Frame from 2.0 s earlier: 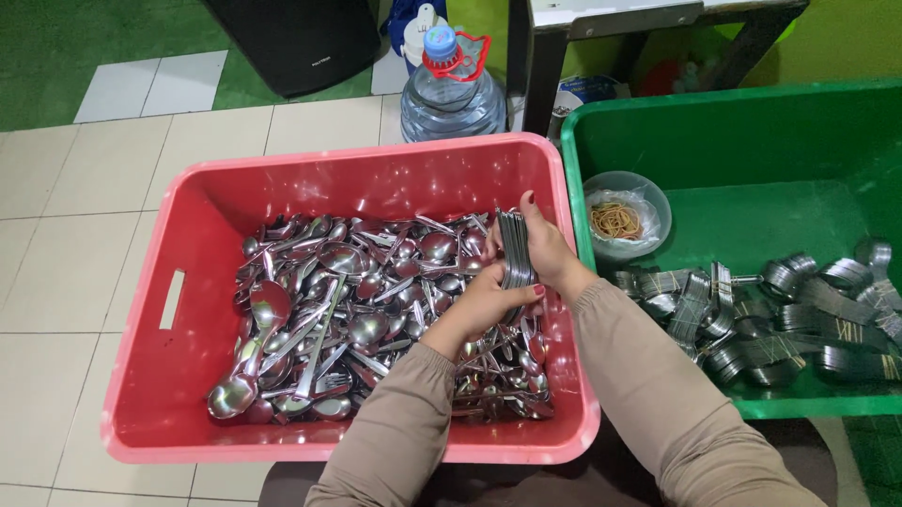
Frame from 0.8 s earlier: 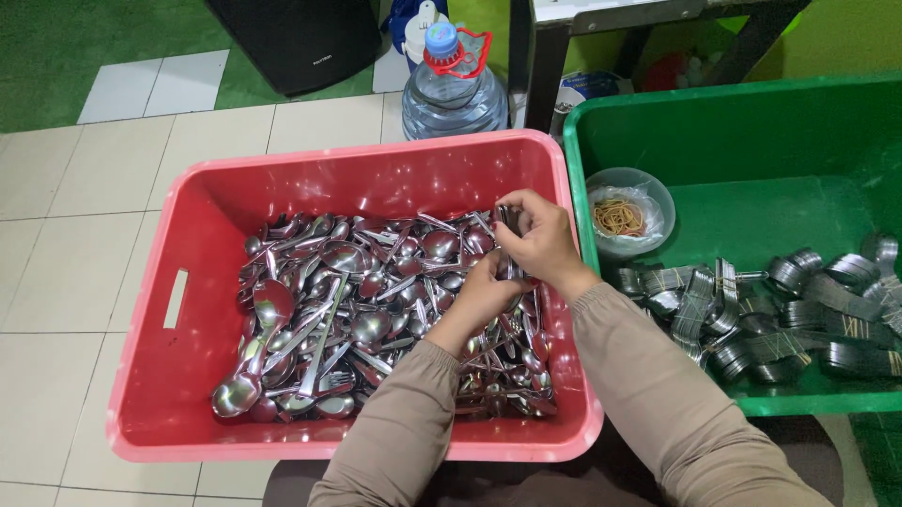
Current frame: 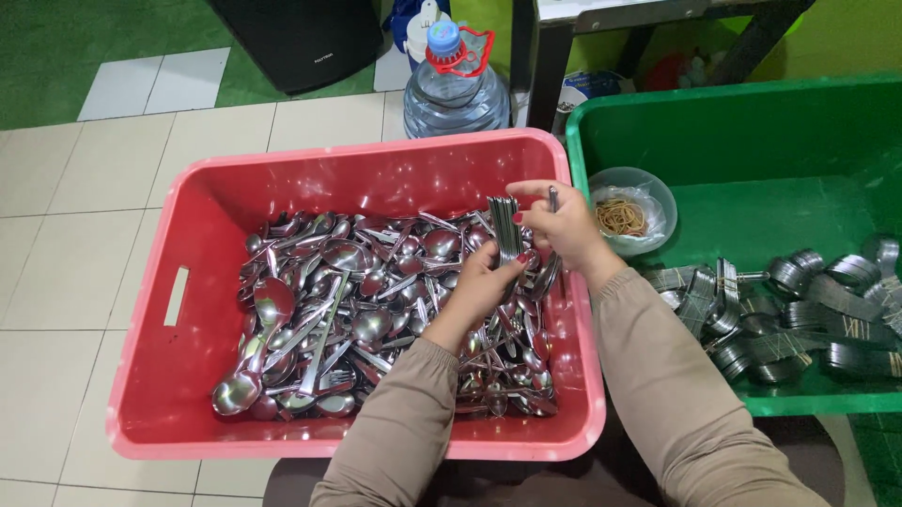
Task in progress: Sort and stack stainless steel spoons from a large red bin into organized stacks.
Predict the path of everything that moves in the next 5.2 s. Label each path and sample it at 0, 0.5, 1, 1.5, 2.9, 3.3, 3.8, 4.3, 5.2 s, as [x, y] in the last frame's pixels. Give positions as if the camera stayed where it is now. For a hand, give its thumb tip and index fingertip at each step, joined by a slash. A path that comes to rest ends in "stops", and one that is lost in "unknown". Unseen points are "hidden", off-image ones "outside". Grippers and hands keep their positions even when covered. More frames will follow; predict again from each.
stack of stainless steel spoons: [507, 239] [501, 241] [497, 245] [472, 242] [500, 250] [514, 254] [506, 254] stops
left hand: [522, 260]/[522, 248] [514, 256]/[520, 245] [508, 254]/[514, 249] [491, 241]/[481, 246] [531, 276]/[511, 234] [535, 277]/[526, 253] [531, 280]/[526, 248] [523, 259]/[521, 247] [513, 257]/[512, 249]
right hand: [519, 218]/[510, 191] [514, 223]/[508, 196] [497, 236]/[502, 233] [548, 180]/[544, 201] [512, 205]/[506, 215] [538, 182]/[491, 197] [510, 219]/[495, 214] [518, 223]/[509, 201] [528, 224]/[514, 208]

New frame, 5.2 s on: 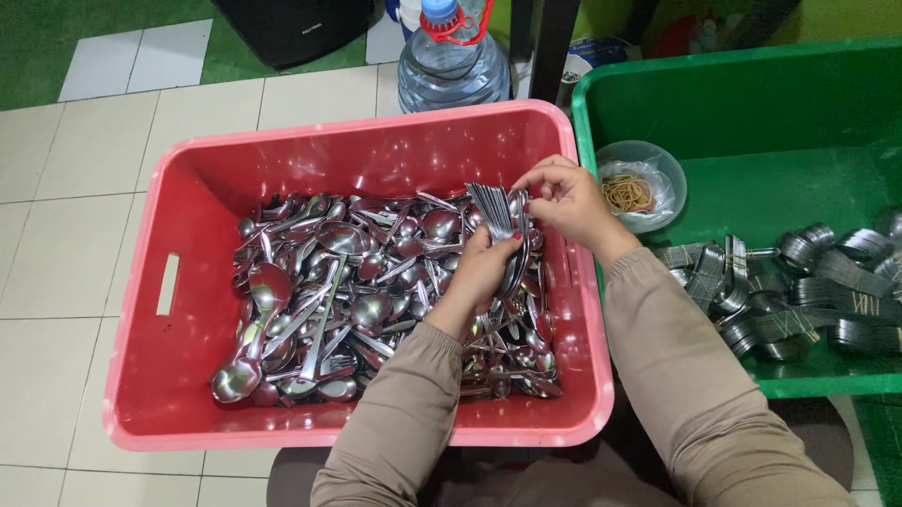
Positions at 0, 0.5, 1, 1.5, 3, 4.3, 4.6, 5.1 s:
stack of stainless steel spoons: [503, 235] [509, 244] [496, 241] [514, 253] [523, 238] [527, 235] [530, 238] [501, 215]
left hand: [516, 238]/[515, 229] [518, 253]/[520, 246] [500, 233]/[499, 234] [503, 215]/[531, 240] [542, 279]/[535, 257] [543, 276]/[540, 281] [544, 279]/[544, 267] [521, 234]/[523, 210]
right hand: [532, 204]/[518, 187] [528, 217]/[524, 215] [515, 213]/[508, 222] [515, 198]/[496, 203] [496, 227]/[508, 230] [498, 227]/[503, 225] [497, 235]/[512, 240] [522, 182]/[516, 149]

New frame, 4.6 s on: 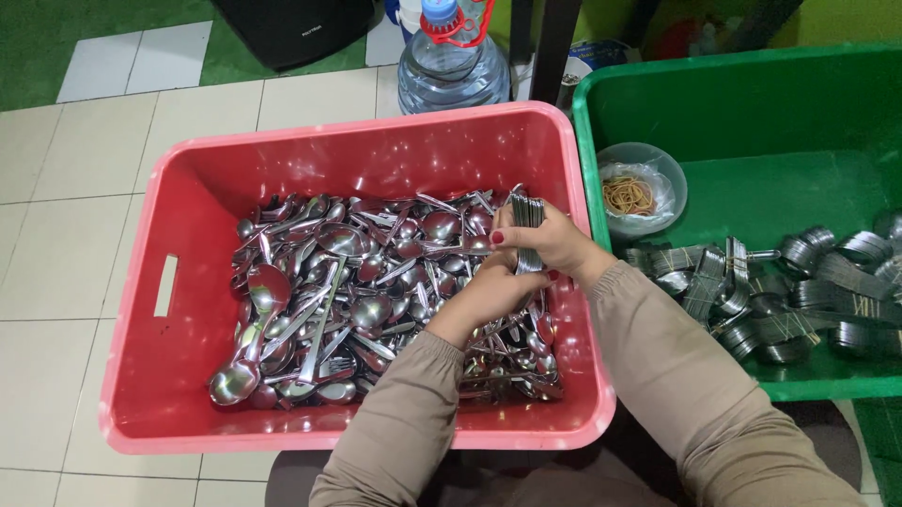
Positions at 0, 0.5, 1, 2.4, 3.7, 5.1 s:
stack of stainless steel spoons: [528, 239] [499, 216] [514, 222] stops
left hand: [543, 280]/[543, 269] [519, 236]/[521, 212] [529, 244]/[524, 217] [532, 254]/[526, 218] stops
right hand: [496, 237]/[511, 241] [520, 183]/[515, 151] [526, 183]/[516, 157] [534, 192]/[526, 159] [544, 180]/[573, 169] [533, 185]/[545, 165]

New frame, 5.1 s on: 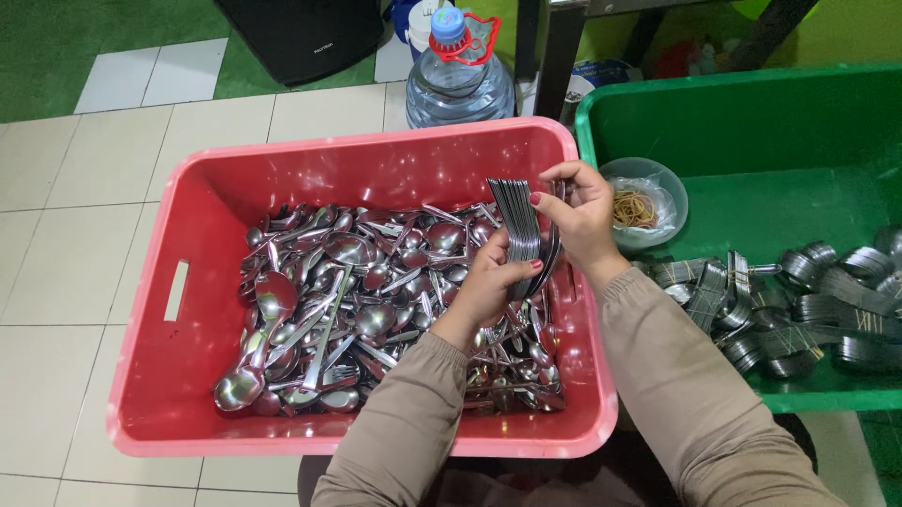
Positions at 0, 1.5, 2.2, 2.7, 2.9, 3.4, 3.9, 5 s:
right hand: [535, 198]/[547, 178] [560, 203]/[548, 170] [548, 203]/[541, 186] [543, 193]/[556, 191] [539, 197]/[561, 194] [539, 198]/[562, 195] [543, 202]/[531, 178] [533, 205]/[550, 192]

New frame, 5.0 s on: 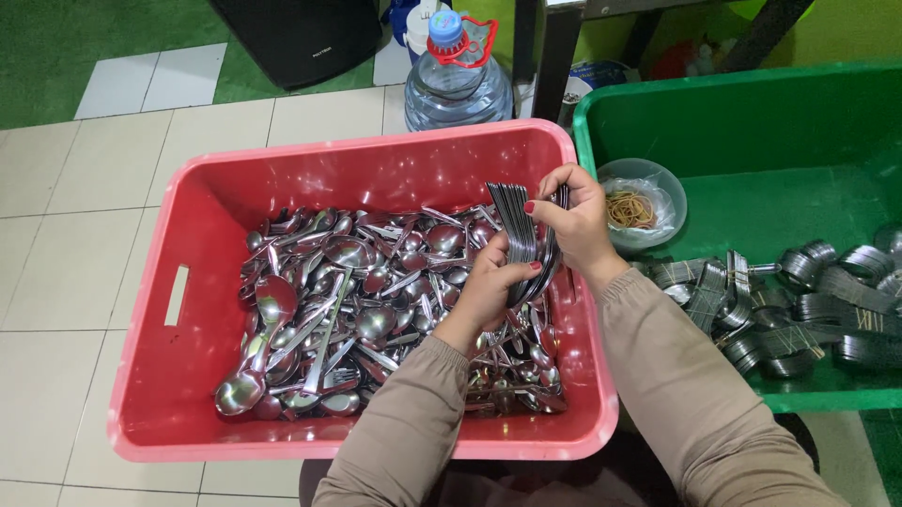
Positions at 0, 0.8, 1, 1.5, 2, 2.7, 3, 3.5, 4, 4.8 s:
right hand: [530, 206]/[548, 193] [541, 203]/[553, 193] [547, 203]/[536, 184] [538, 203]/[527, 188] [534, 201]/[547, 189] [533, 203]/[558, 198] [534, 203]/[560, 197] [545, 203]/[532, 180] [534, 201]/[527, 189] [531, 203]/[548, 195]

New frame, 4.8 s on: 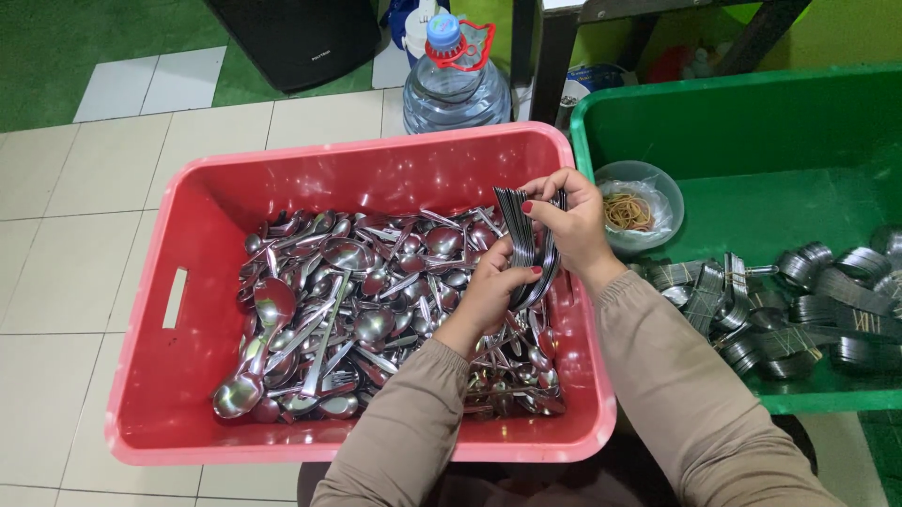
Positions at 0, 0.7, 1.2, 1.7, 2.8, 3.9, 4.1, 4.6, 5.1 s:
right hand: [530, 204]/[547, 196] [538, 203]/[547, 192] [526, 209]/[520, 188] [524, 208]/[522, 189] [527, 209]/[543, 198] [528, 210]/[519, 186] [526, 209]/[517, 191] [523, 209]/[522, 194] [523, 210]/[542, 200]

